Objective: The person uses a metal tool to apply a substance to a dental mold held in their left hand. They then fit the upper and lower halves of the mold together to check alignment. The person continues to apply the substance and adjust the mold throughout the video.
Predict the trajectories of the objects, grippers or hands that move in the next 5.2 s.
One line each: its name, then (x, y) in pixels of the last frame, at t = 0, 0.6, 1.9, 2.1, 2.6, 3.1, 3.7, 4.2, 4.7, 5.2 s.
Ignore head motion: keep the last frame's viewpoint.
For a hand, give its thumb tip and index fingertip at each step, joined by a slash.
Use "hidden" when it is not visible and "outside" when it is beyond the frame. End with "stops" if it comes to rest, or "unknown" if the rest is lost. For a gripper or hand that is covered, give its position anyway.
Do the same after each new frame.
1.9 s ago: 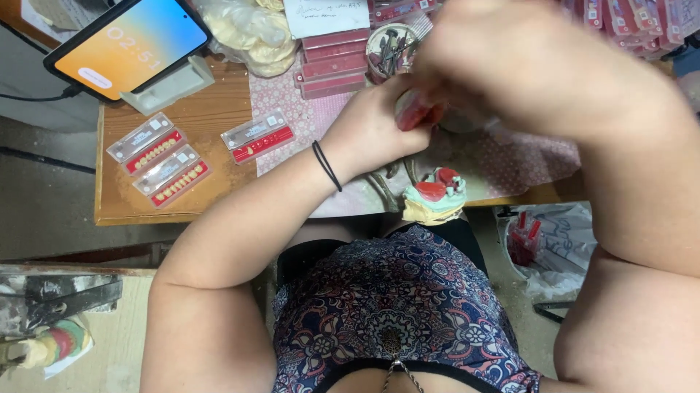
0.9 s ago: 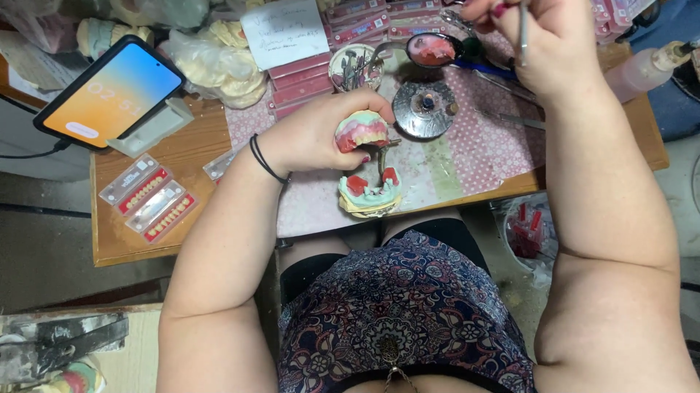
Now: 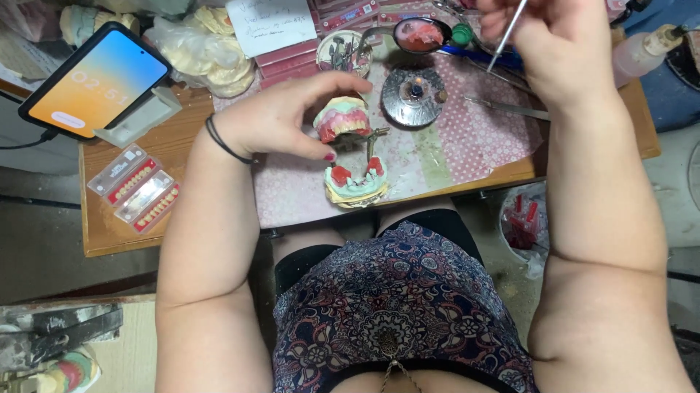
slim metal wax spatula: (507, 33) (463, 114) (484, 114) (484, 114) (484, 114) (484, 114) (484, 114) hidden hidden hidden
nearly empty clear and red denture tooth case: (208, 159) (208, 159) (219, 168) (224, 166) (227, 224) (493, 228) hidden hidden hidden hidden
left hand: (329, 159)/(365, 88) (211, 124)/(188, 137) (210, 170)/(213, 173) (212, 165)/(216, 172) (154, 200)/(163, 196) (200, 255)/(206, 247) (298, 338)/(311, 325) outside outside outside
right hand: (501, 25)/(491, 1) (493, 125)/(479, 118) (232, 233)/(246, 187) (232, 231)/(248, 185) (237, 233)/(242, 208) (490, 232)/(489, 222) (314, 328)/(311, 328) (197, 388)/(198, 387) (173, 385)/outside outside

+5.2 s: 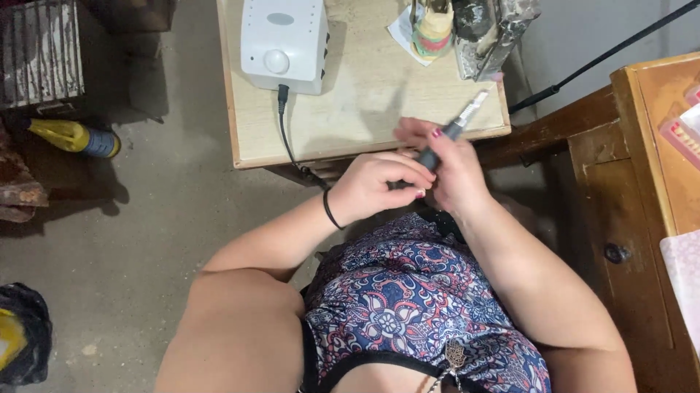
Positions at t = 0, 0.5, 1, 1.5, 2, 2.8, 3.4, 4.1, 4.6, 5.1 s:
small artificial tooth: hidden hidden hidden (500, 181) (503, 170) (522, 178) (518, 179) stops
dark gray corded rotary handpiece: (446, 136) (499, 140) (499, 176) (541, 180) (546, 180) (529, 189) stops
left hand: (422, 185)/(426, 180) (305, 106)/(321, 95) (444, 144)/(440, 135) (504, 176)/(505, 172) (507, 165)/(504, 161) (526, 174)/(523, 172) (522, 174)/(519, 174) (516, 177)/(512, 176) (520, 178)/(517, 178) (522, 177)/(516, 178)
right hand: (436, 126)/(413, 118) (507, 119)/(483, 126) (472, 165)/(465, 162) (498, 172)/(497, 180) (520, 175)/(515, 170) (504, 180)/(510, 197) (507, 178)/(513, 195) (501, 183)/(514, 197) (501, 182)/(509, 204) (505, 180)/(509, 206)

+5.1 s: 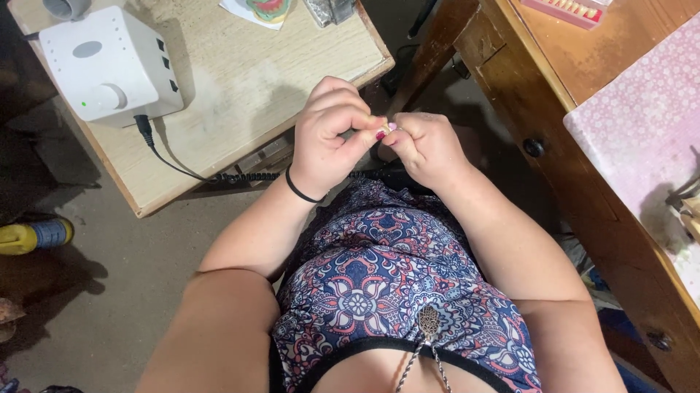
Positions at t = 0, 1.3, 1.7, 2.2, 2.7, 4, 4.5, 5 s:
dark gray corded rotary handpiece: (401, 132) (401, 135) (403, 134) (401, 134) (402, 134) (425, 122) (433, 102) (410, 114)
left hand: (385, 121)/(380, 124) (385, 127)/(377, 133) (387, 128)/(379, 132) (386, 126)/(379, 131) (386, 123)/(378, 130) (389, 126)/(385, 126) (201, 94)/(200, 99) (225, 125)/(232, 120)
right hand: (383, 127)/(406, 148) (382, 144)/(413, 144) (380, 139)/(409, 143) (384, 134)/(400, 147) (386, 137)/(403, 142) (402, 126)/(399, 124) (410, 114)/(440, 106) (385, 117)/(389, 100)

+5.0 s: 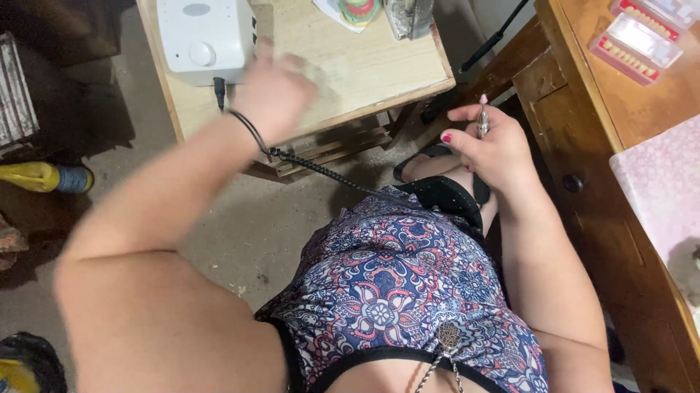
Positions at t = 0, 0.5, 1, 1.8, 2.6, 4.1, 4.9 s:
dental molds on hinged metal articulator: outside outside outside outside outside (679, 299) (671, 298)
dark gray corded rotary handpiece: (482, 127) (377, 97) (291, 49) (405, 82) (405, 82) hidden hidden
left hand: (297, 107)/(304, 105) (375, 152)/(378, 152) (298, 91)/(293, 84) outside outside outside outside
right hand: (445, 131)/(451, 117) (407, 112)/(431, 51) (463, 158)/(464, 130) outside outside outside outside

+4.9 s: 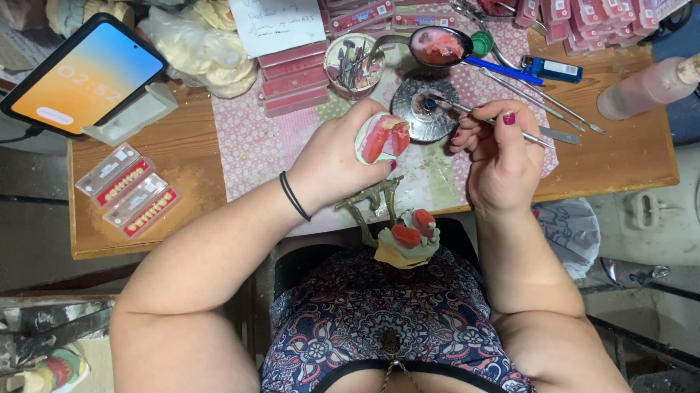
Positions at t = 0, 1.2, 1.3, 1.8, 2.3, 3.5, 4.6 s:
slim metal wax spatula: (492, 122) (488, 123) (488, 123) (489, 124) (429, 163) (436, 165) (507, 80)
left hand: (388, 167)/(387, 119) (386, 166)/(389, 123) (386, 165)/(389, 123) (385, 165)/(388, 121) (386, 168)/(388, 124) (387, 165)/(391, 121) (383, 167)/(381, 137)
right hand: (509, 112)/(483, 113) (507, 115)/(480, 115) (506, 116)/(480, 115) (505, 117)/(480, 114) (448, 171)/(421, 160) (453, 168)/(427, 167) (522, 70)/(501, 73)

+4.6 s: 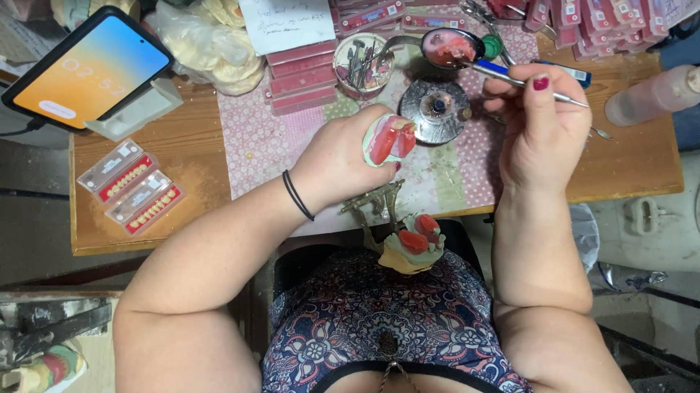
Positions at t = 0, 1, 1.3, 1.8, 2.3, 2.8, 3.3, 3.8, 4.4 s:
dental molds on hinged metal articulator: (393, 196) (389, 198) (389, 198) (388, 198) (387, 199) (389, 196) (383, 198) (360, 174) (232, 221)
slim metal wax spatula: (523, 84) (462, 166) (454, 167) (460, 169) (458, 181) (533, 95) (545, 99) (487, 138) (508, 147)
left hand: (394, 169)/(392, 138) (392, 170)/(399, 132) (392, 171)/(395, 134) (392, 170)/(396, 133) (390, 167)/(396, 124) (392, 170)/(393, 139) (389, 170)/(391, 136) (371, 140)/(372, 103) (228, 194)/(217, 143)
right hand: (539, 74)/(517, 77) (467, 167)/(448, 158) (460, 168)/(442, 157) (469, 173)/(448, 162) (459, 198)/(446, 180) (539, 95)/(523, 88) (548, 147)/(546, 93) (509, 148)/(500, 144) (324, 295)/(305, 237)

